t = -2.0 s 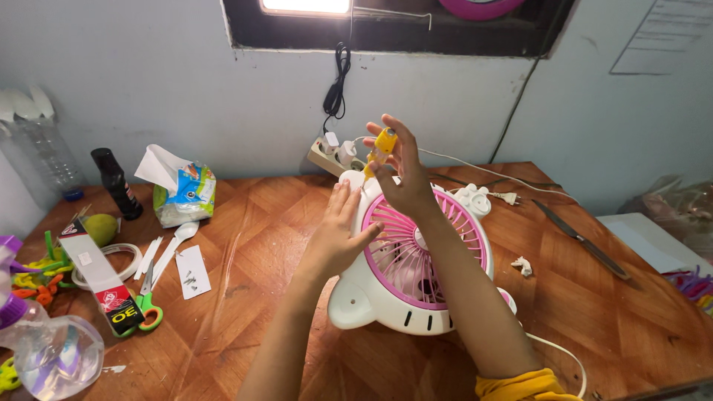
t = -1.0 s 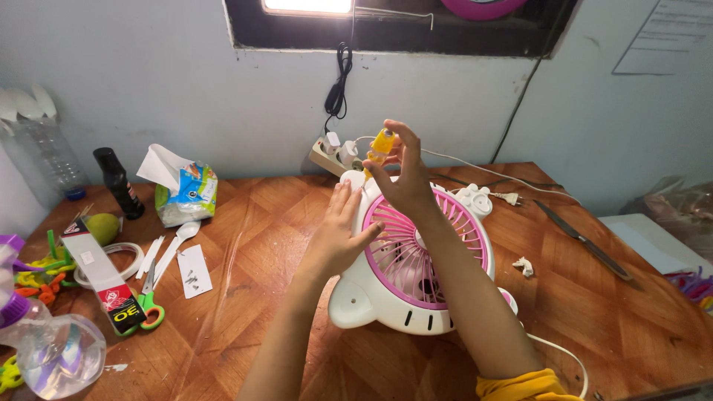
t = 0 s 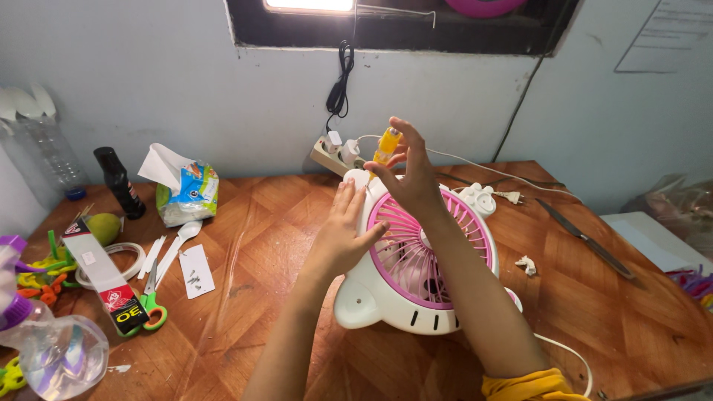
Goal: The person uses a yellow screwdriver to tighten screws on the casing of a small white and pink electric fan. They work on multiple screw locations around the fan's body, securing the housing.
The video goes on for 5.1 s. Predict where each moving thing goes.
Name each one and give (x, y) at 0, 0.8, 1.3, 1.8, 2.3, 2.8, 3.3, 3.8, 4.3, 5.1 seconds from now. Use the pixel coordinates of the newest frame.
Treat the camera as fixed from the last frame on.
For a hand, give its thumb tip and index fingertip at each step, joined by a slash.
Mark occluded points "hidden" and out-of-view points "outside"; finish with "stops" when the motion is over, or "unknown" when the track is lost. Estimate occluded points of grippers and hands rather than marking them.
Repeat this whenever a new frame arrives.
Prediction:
right hand: (367, 168)/(397, 121) (376, 163)/(393, 123) (374, 165)/(392, 123) (383, 153)/(393, 125) (366, 162)/(392, 126) (375, 160)/(399, 123) (376, 164)/(389, 123) (375, 167)/(391, 124) (370, 166)/(398, 124) (367, 168)/(398, 118)

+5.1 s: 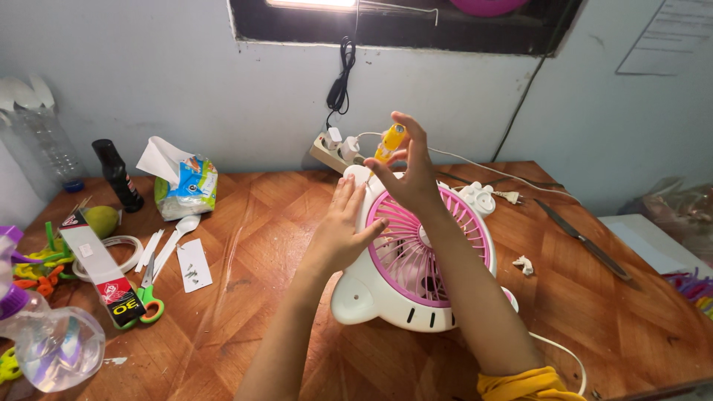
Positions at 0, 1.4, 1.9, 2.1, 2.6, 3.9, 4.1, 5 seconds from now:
yellow screwdriver: (384, 151) (381, 150) (375, 151) (375, 152) (407, 135) (399, 145) (391, 149) (379, 146)
right hand: (367, 164)/(400, 114) (360, 165)/(389, 144) (364, 160)/(382, 123) (369, 160)/(391, 115) (401, 132)/(445, 104) (391, 135)/(417, 105) (384, 142)/(408, 108) (377, 146)/(392, 102)

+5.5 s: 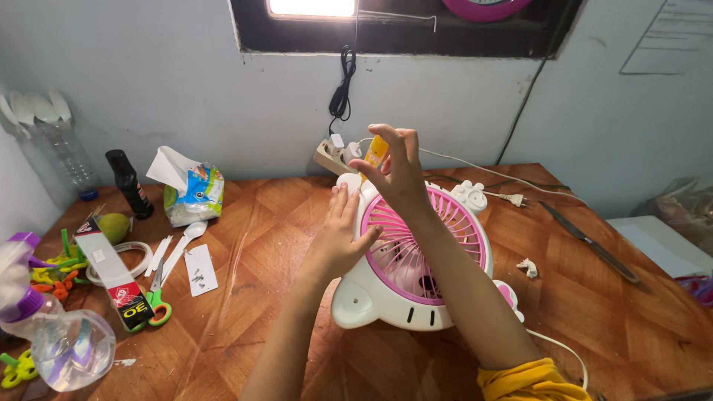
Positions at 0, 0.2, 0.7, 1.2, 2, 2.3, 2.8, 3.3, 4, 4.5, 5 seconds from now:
left hand: (382, 229)/(354, 189) (382, 229)/(355, 189) (383, 229)/(356, 189) (383, 228)/(356, 187) (383, 230)/(357, 187) (384, 229)/(358, 187) (383, 229)/(356, 187) (385, 228)/(331, 180) (384, 229)/(340, 182) (384, 229)/(347, 183) (384, 229)/(349, 183)
right hand: (352, 165)/(373, 126) (361, 163)/(376, 127) (362, 161)/(375, 125) (355, 163)/(367, 128) (363, 164)/(379, 132) (356, 166)/(378, 127) (361, 162)/(388, 123) (364, 163)/(387, 124) (362, 164)/(389, 126) (369, 168)/(385, 127) (364, 163)/(387, 136)

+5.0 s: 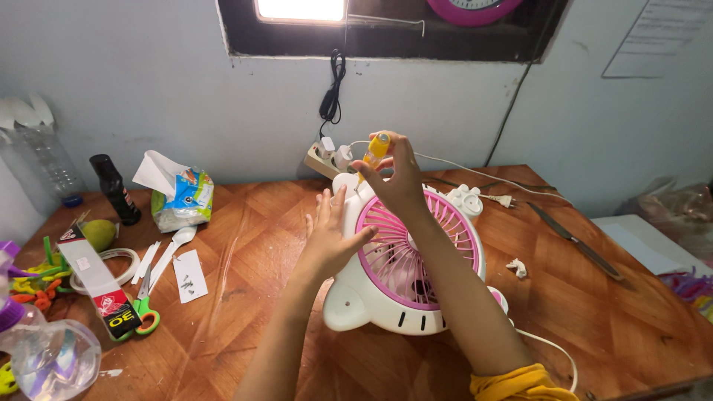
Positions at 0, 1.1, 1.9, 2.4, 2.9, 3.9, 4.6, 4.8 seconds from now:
right hand: (355, 165)/(378, 139) (359, 168)/(377, 137) (365, 169)/(384, 123) (355, 165)/(378, 127) (350, 166)/(366, 124) (353, 165)/(367, 134) (345, 173)/(368, 145) (348, 172)/(362, 143)

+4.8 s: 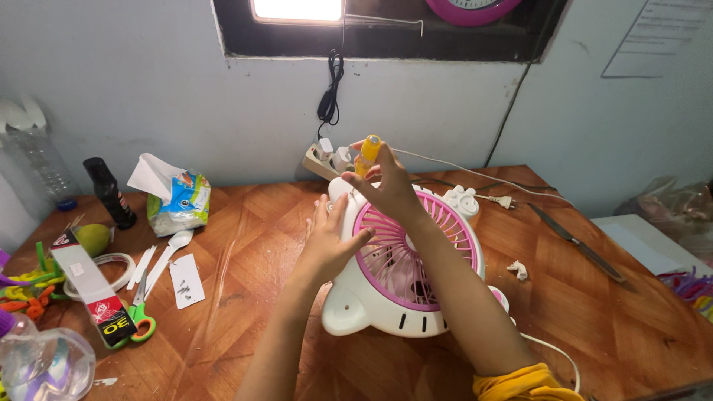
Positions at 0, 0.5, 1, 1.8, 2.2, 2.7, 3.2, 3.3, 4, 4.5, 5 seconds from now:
right hand: (346, 175)/(360, 146) (355, 169)/(370, 138) (365, 166)/(372, 134) (365, 167)/(373, 137) (355, 169)/(369, 140) (359, 167)/(378, 131) (362, 167)/(371, 138) (360, 168)/(372, 138) (360, 168)/(374, 133) (360, 170)/(369, 139) (358, 169)/(367, 140)

